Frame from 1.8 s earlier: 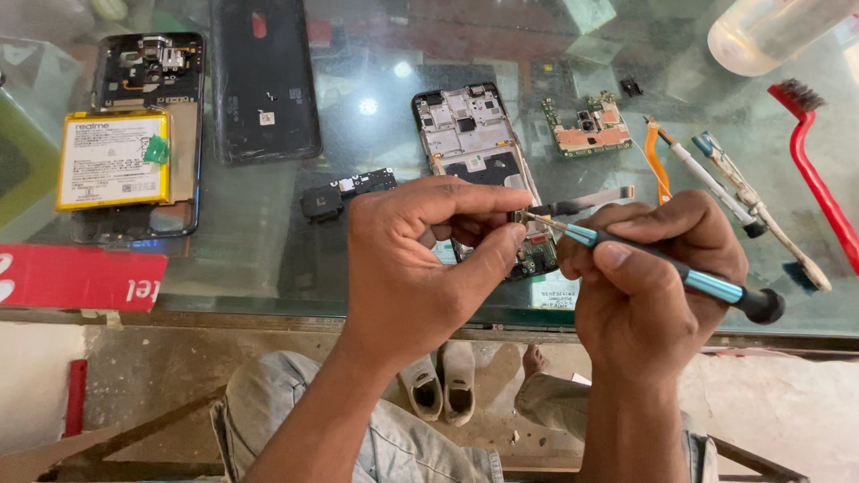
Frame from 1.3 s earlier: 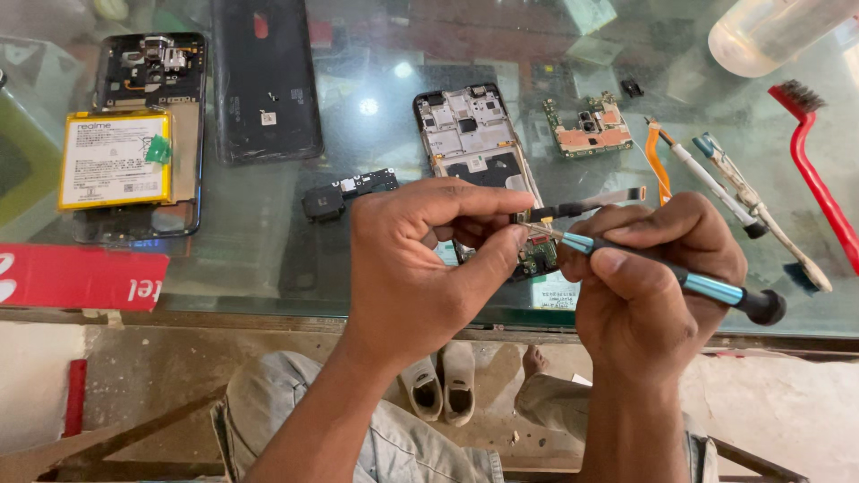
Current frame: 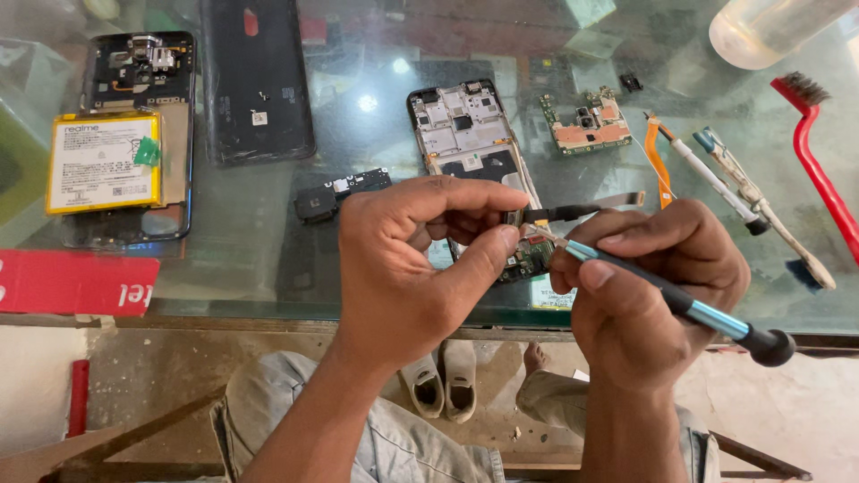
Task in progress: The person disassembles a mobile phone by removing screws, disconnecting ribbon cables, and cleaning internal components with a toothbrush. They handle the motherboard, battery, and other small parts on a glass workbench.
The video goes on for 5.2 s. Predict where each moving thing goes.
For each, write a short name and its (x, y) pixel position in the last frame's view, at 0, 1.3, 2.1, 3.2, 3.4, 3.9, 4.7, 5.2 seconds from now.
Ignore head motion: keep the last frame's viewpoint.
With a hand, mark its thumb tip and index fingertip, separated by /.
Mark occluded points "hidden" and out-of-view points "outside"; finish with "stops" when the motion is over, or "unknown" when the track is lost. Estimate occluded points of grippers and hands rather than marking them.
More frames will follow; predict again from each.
blue and black precision screwdriver: (654, 286) (648, 285) (647, 285) outside (827, 200) (813, 207) stops
white toothbrush with blue bristles: (764, 208) (764, 208) (764, 208) (764, 208) (764, 208) outside (563, 377) (529, 345)
black ribbon cable with small module: (574, 211) (575, 214) (584, 216) (581, 196) (573, 196) (559, 194) (563, 182) (578, 189)
left hand: (506, 228)/(516, 197) (506, 232)/(516, 197) (500, 231)/(515, 202) (502, 231)/(508, 195) (499, 228)/(504, 195) (492, 223)/(496, 191) (506, 224)/(509, 191) (499, 230)/(509, 192)
right hand: (600, 263)/(619, 259) (580, 263)/(603, 261) (577, 257)/(594, 254) (854, 257)/outside (822, 221)/outside (834, 240)/(852, 234) (534, 365)/(553, 310) (517, 345)/(548, 304)

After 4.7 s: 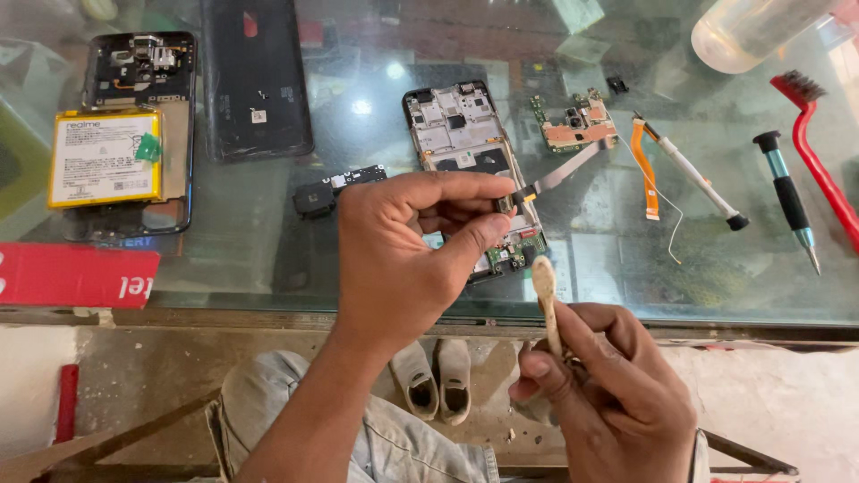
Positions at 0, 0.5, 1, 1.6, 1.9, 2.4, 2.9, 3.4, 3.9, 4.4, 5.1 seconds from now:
white toothbrush with blue bristles: (560, 356) (529, 324) (541, 299) (541, 320) (536, 335) (531, 290) (538, 293) (541, 295) (538, 312) (533, 310) (557, 334)
black ribbon cable with small module: (558, 174) (572, 181) (556, 178) (584, 195) (564, 198) (549, 195) (563, 188) (567, 189) (572, 190) (586, 180) (567, 169)
left hand: (505, 215)/(507, 184) (497, 221)/(507, 184) (501, 224)/(503, 191) (497, 227)/(453, 171) (490, 226)/(444, 172) (499, 225)/(451, 190) (499, 221)/(451, 188) (499, 228)/(453, 188) (498, 217)/(506, 176) (497, 223)/(502, 190) (496, 213)/(496, 180)
right hand: (531, 353)/(549, 301) (515, 333)/(545, 294) (534, 320)/(553, 276) (536, 330)/(549, 283) (527, 329)/(538, 281) (525, 311)/(537, 267) (527, 317)/(537, 275) (525, 316)/(540, 274) (532, 329)/(551, 286) (526, 312)/(544, 270) (554, 340)/(562, 296)

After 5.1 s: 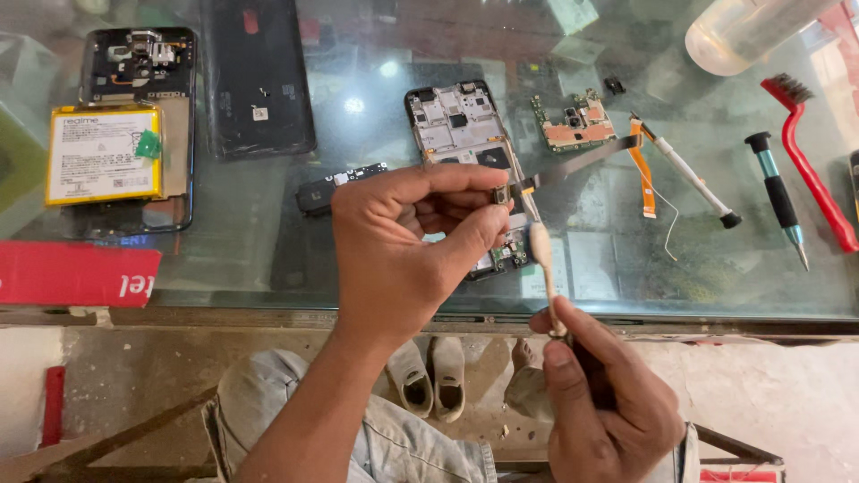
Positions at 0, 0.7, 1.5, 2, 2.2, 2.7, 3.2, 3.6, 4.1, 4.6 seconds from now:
white toothbrush with blue bristles: (558, 330) (561, 330) (544, 320) (525, 298) (518, 308) (514, 273) (500, 298) (530, 325) (516, 325) (543, 346)
black ribbon cable with small module: (566, 168) (489, 100) (455, 236) (399, 182) (400, 186) (394, 184) (389, 182) (402, 176) stops
left hand: (497, 211)/(497, 179) (498, 212)/(471, 209) (482, 191)/(487, 175) (480, 202)/(477, 187) (481, 201)/(481, 186) (475, 196)/(479, 186) (471, 191)/(474, 181) (484, 196)/(478, 188) (484, 201)/(483, 190) (482, 204)/(480, 195)
right hand: (553, 336)/(561, 293) (562, 343)/(573, 299) (541, 336)/(558, 291) (512, 312)/(545, 264) (507, 301)/(534, 259) (502, 285)/(530, 243) (489, 307)/(510, 268) (515, 333)/(546, 292) (502, 315)/(529, 273) (532, 360)/(556, 311)

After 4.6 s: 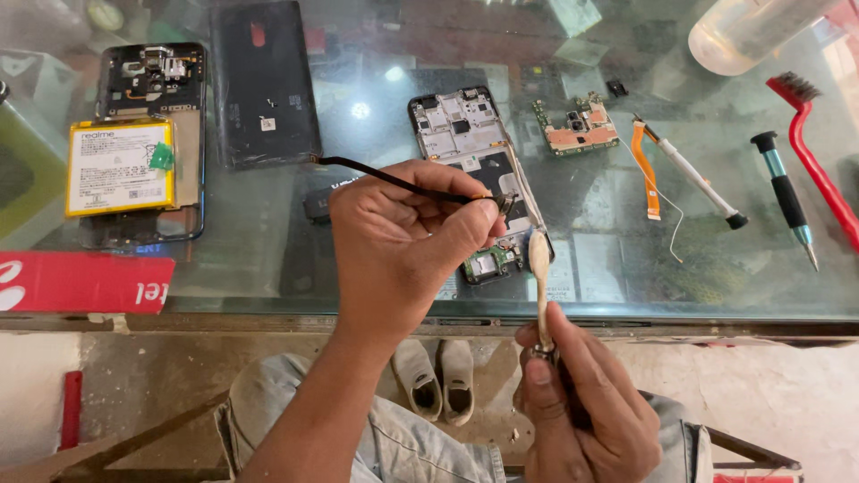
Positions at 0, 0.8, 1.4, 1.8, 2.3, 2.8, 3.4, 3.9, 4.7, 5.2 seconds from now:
white toothbrush with blue bristles: (545, 347) (521, 350) (641, 405) (640, 397) (542, 320) (526, 299) (545, 303) (574, 347) (543, 333) (529, 344)
black ribbon cable with small module: (408, 185) (399, 186) (497, 364) (456, 285) (416, 207) (413, 215) (420, 212) (418, 210) (428, 210) (430, 205)
left hand: (483, 207)/(481, 198) (476, 209)/(473, 194) (590, 367)/(558, 315) (573, 375)/(582, 335) (480, 221)/(484, 195) (488, 225)/(486, 195) (500, 230)/(499, 202) (492, 219)/(495, 194) (499, 230)/(498, 205) (491, 218)/(495, 202)
right hand: (534, 361)/(558, 312) (513, 367)/(530, 314) (651, 406)/(627, 371) (629, 406)/(626, 362) (542, 335)/(561, 276) (526, 318)/(539, 258) (539, 313)/(557, 255) (576, 357)/(594, 303) (534, 339)/(552, 295) (516, 343)/(546, 305)

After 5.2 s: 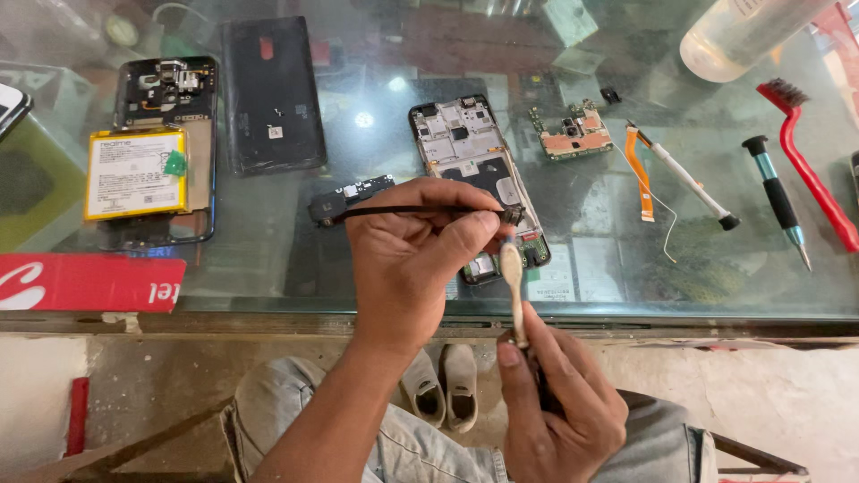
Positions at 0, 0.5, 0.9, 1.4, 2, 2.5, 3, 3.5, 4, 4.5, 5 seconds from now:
blue and black precision screwdriver: (778, 201) (778, 201) (778, 201) outside (632, 252) (612, 252) (586, 297) (583, 307) (574, 317) (574, 319) (613, 304)
white toothbrush with blue bristles: (521, 341) (803, 276) (735, 212) stops
black ribbon cable with small module: (424, 208) (414, 199) (405, 168) (411, 159) (422, 180) (430, 187) (430, 219) (431, 226) (433, 231) (442, 237) (434, 231)
left hand: (482, 219)/(485, 205) (486, 231)/(476, 205) (477, 196)/(484, 180) (475, 185)/(484, 166) (487, 204)/(482, 188) (498, 218)/(476, 190) (500, 219)/(477, 195) (505, 223)/(480, 204) (501, 224)/(473, 213) (509, 238)/(480, 218) (507, 233)/(480, 207)
right hand: (508, 341)/(536, 304) (773, 276)/(812, 276) (799, 206)/(811, 195) (856, 203)/outside (626, 264)/(613, 215) (593, 245)/(587, 237) (542, 249)/(584, 270) (539, 250)/(576, 272) (529, 254)/(571, 278) (533, 253)/(579, 276) (559, 257)/(600, 268)

